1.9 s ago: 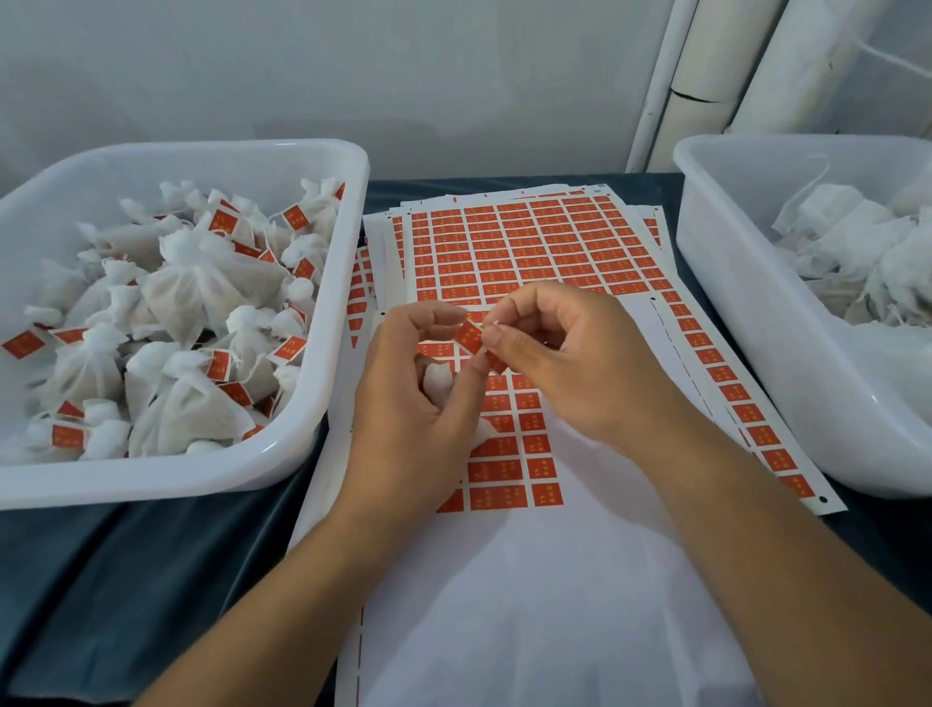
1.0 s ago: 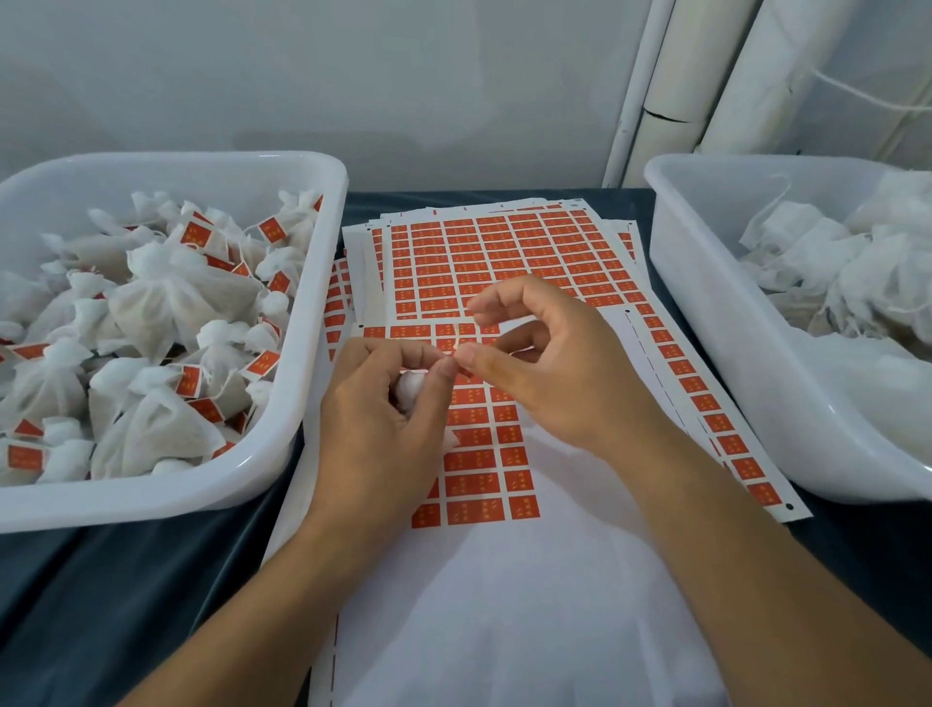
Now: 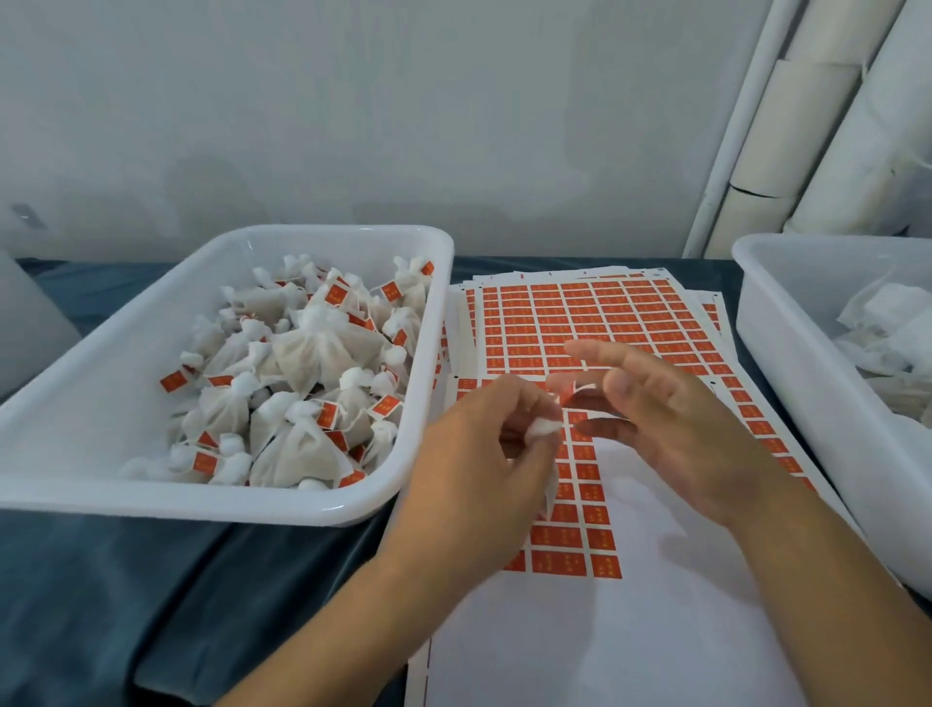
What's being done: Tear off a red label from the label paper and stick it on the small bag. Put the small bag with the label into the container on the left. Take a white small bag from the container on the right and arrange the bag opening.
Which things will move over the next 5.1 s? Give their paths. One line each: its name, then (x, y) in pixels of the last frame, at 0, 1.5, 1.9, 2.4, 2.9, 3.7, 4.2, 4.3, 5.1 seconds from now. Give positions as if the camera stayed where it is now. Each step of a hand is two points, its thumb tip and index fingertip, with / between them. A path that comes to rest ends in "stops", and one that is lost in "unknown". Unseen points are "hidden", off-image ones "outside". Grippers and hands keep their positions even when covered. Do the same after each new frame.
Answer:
small white drawstring bag: (546, 464) (320, 389) stops
small white drawstring bag: hidden hidden hidden hidden hidden hidden (825, 279) (842, 248) (558, 359)
left hand: (563, 418)/(562, 412) (584, 416)/(573, 406) (574, 422)/(571, 400) (574, 423)/(572, 403) (575, 425)/(570, 406) (574, 420)/(570, 402) (574, 421)/(571, 404) (574, 416)/(571, 399) (529, 343)/(539, 347)
right hand: (600, 365)/(568, 333) (619, 354)/(611, 370) (730, 161)/(709, 169) (839, 298)/(836, 301) (914, 277)/outside (840, 341)/(797, 299) (841, 272)/(867, 282) (863, 224)/(861, 233) (567, 326)/(557, 312)

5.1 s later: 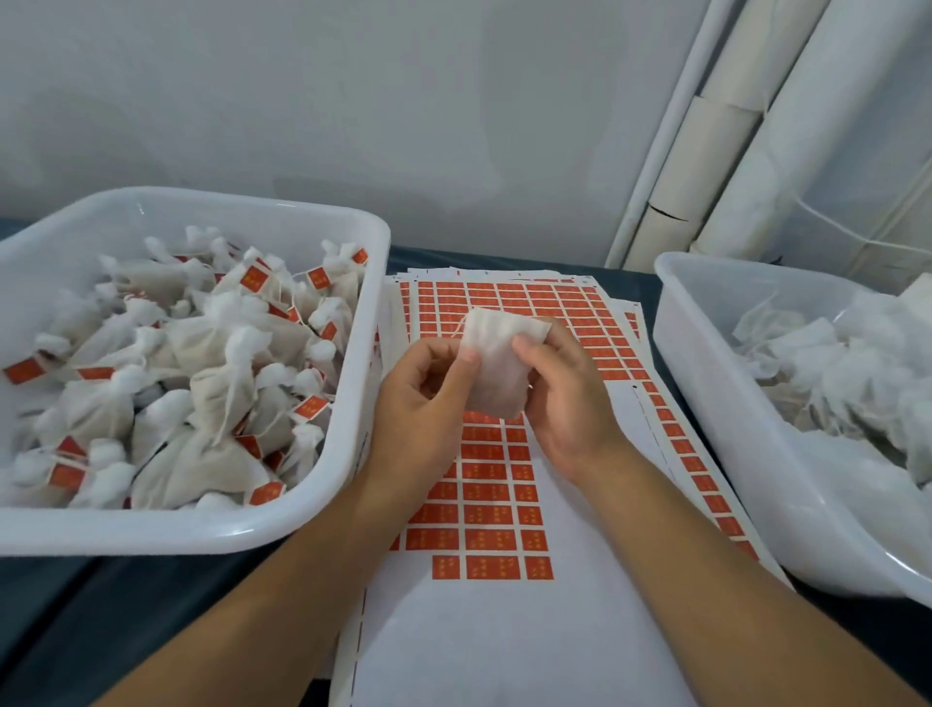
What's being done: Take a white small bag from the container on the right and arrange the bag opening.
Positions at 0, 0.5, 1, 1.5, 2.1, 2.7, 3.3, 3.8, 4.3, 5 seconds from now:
small white drawstring bag: (499, 361) (514, 390) (524, 411) (521, 436) (511, 430) (569, 418) (477, 359) (492, 364) (511, 423) (511, 439)
left hand: (471, 344)/(480, 348) (506, 376)/(503, 381) (506, 387)/(501, 390) (514, 385)/(514, 399) (554, 440)/(524, 435) (504, 374)/(547, 430) (475, 353)/(517, 365) (477, 386)/(501, 389) (530, 423)/(514, 467) (465, 385)/(506, 426)
right hand: (510, 329)/(501, 314) (529, 344)/(508, 354) (539, 342)/(530, 348) (540, 340)/(539, 321) (594, 320)/(607, 302) (592, 322)/(598, 306) (495, 416)/(489, 407) (540, 367)/(538, 352) (520, 373)/(519, 363) (511, 378)/(502, 375)

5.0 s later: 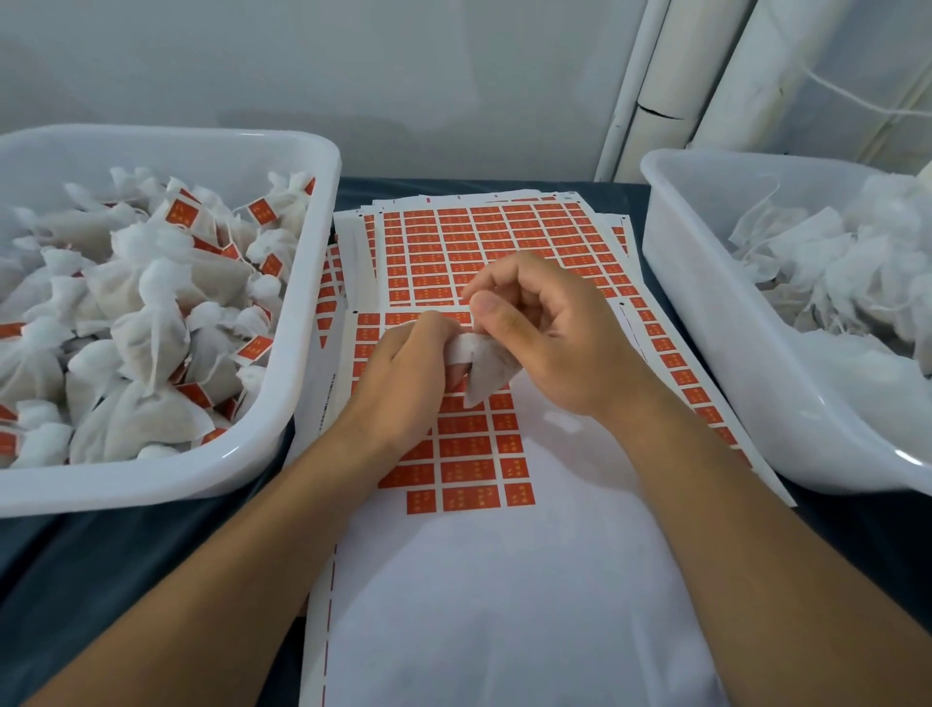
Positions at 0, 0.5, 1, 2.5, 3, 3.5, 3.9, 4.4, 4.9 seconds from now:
small white drawstring bag: (482, 363) (453, 362) (454, 353) (488, 333) (493, 338) (496, 338) (490, 343) (473, 332) (462, 343)
left hand: (429, 311)/(478, 352) (418, 299)/(461, 327) (417, 297)/(465, 306) (466, 283)/(466, 294) (470, 304)/(469, 290) (460, 295)/(465, 303) (464, 293)/(461, 301) (419, 287)/(442, 306) (429, 286)/(415, 265)
right hand: (473, 295)/(464, 293) (451, 324)/(432, 302) (436, 338)/(425, 312) (486, 287)/(458, 299) (478, 288)/(458, 298) (479, 284)/(462, 303) (474, 295)/(462, 321) (460, 283)/(458, 284) (437, 325)/(449, 277)

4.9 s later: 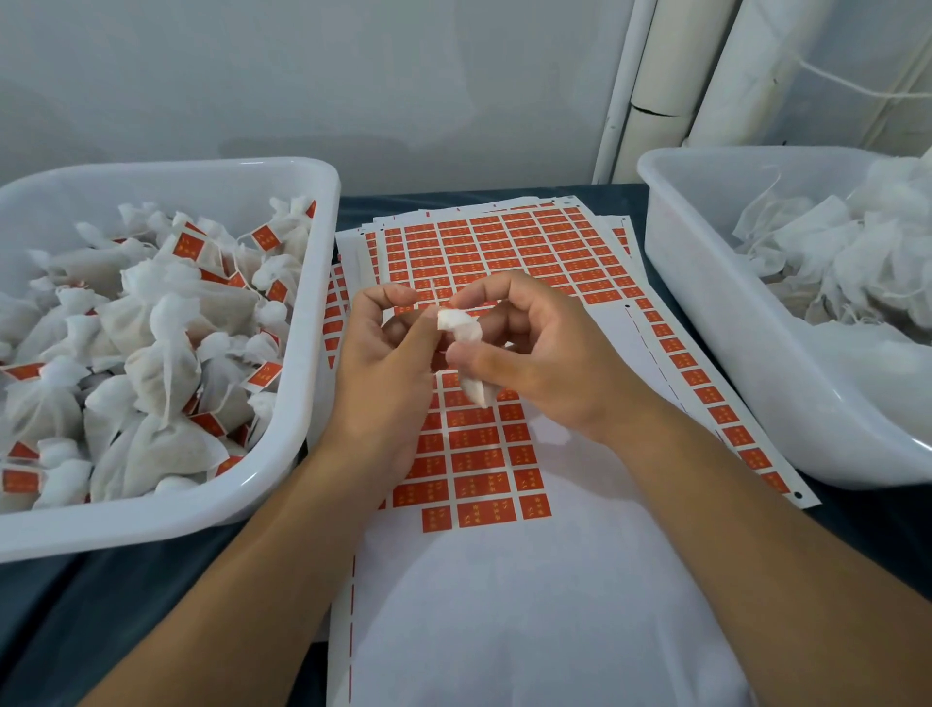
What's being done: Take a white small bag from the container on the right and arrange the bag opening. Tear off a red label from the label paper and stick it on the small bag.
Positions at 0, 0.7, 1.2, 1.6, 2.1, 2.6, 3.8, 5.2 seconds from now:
small white drawstring bag: (469, 357) (476, 388) (467, 402) (479, 410) (457, 392) (464, 378) (476, 383) (484, 389)
partly used sheet of red labels: (534, 504) (534, 504) (534, 504) (534, 504) (534, 504) (534, 504) (534, 504) (563, 509)
left hand: (432, 302)/(418, 283) (428, 298)/(416, 282) (441, 299)/(428, 287) (435, 304)/(428, 292) (419, 309)/(409, 296) (408, 315)/(386, 295) (364, 641)/(348, 671) (451, 549)/(463, 492)
right hand: (443, 342)/(451, 293) (442, 380)/(447, 327) (433, 382)/(453, 372) (436, 369)/(445, 326) (447, 353)/(469, 354) (457, 350)/(471, 352) (489, 426)/(503, 398) (447, 579)/(449, 473)

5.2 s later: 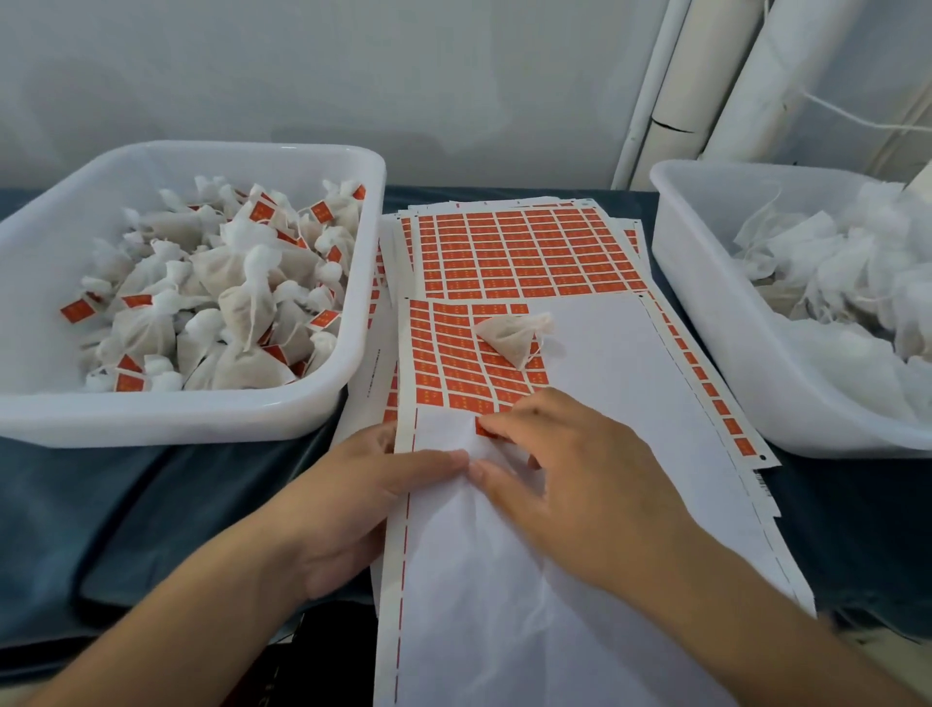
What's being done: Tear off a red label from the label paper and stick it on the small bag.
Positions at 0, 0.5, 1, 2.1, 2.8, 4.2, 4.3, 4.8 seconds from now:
small white drawstring bag: (511, 335) (511, 335) (511, 335) (511, 335) (497, 320) (486, 341) (488, 344) (492, 367)
red label: (486, 427) (492, 434) (490, 442) (565, 248) (560, 251) (514, 297) (508, 302) (502, 298)
partly used sheet of red labels: (561, 445) (560, 454) (559, 453) (531, 445) stops
left hand: (471, 456)/(481, 423) (468, 450)/(484, 427) (466, 461)/(482, 431) (503, 415)/(493, 349) (516, 327)/(509, 311) (493, 281)/(490, 243) (489, 283)/(486, 247) (502, 309)/(511, 273)
right hand: (469, 469)/(470, 408) (473, 449)/(488, 444) (465, 476)/(478, 440) (574, 210)/(562, 222) (579, 238)/(562, 250) (526, 288)/(524, 279) (517, 296)/(516, 285) (506, 296)/(519, 283)

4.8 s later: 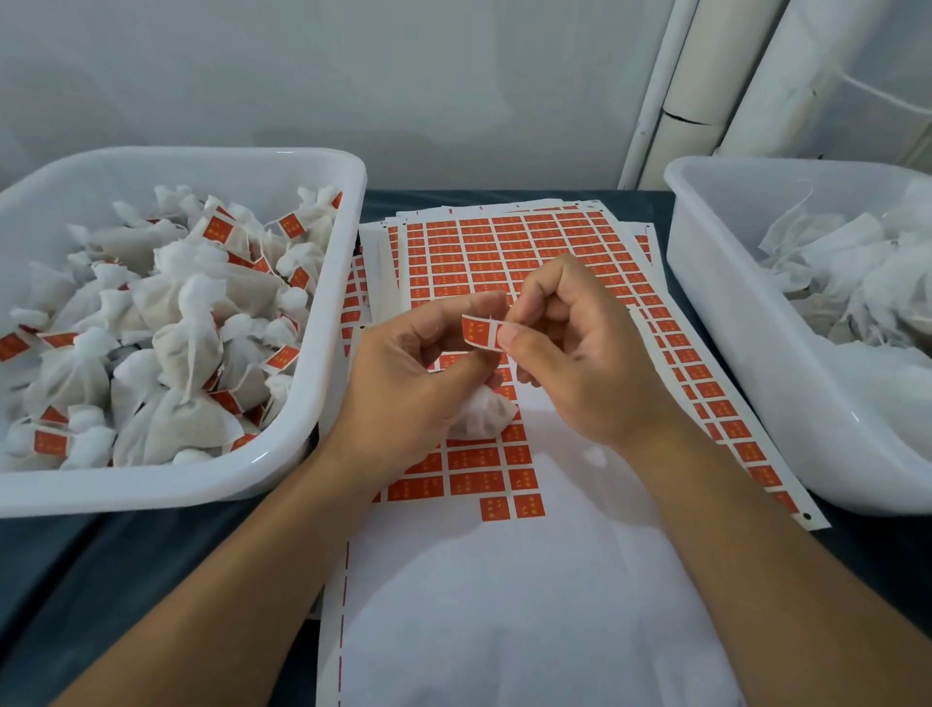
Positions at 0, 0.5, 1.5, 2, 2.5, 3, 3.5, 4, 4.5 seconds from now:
small white drawstring bag: (482, 413) (478, 406) (496, 403) (500, 417) (494, 419) (498, 420) (495, 421) (493, 420) (471, 406)
red label: (491, 334) (540, 308) (547, 345) (545, 327) (493, 339) (491, 340) (481, 339) (479, 338) (482, 326)
left hand: (493, 342)/(504, 299) (481, 320)/(478, 282) (509, 356)/(520, 324) (497, 355)/(533, 332) (505, 357)/(516, 309) (507, 354)/(517, 301) (499, 335)/(501, 286) (499, 332)/(491, 275) (502, 329)/(474, 284)
right hand: (497, 329)/(511, 314) (538, 281)/(526, 278) (526, 294)/(514, 302) (536, 278)/(519, 282) (503, 331)/(517, 306) (495, 329)/(523, 316) (491, 321)/(503, 303) (488, 327)/(494, 325) (495, 314)/(495, 310)

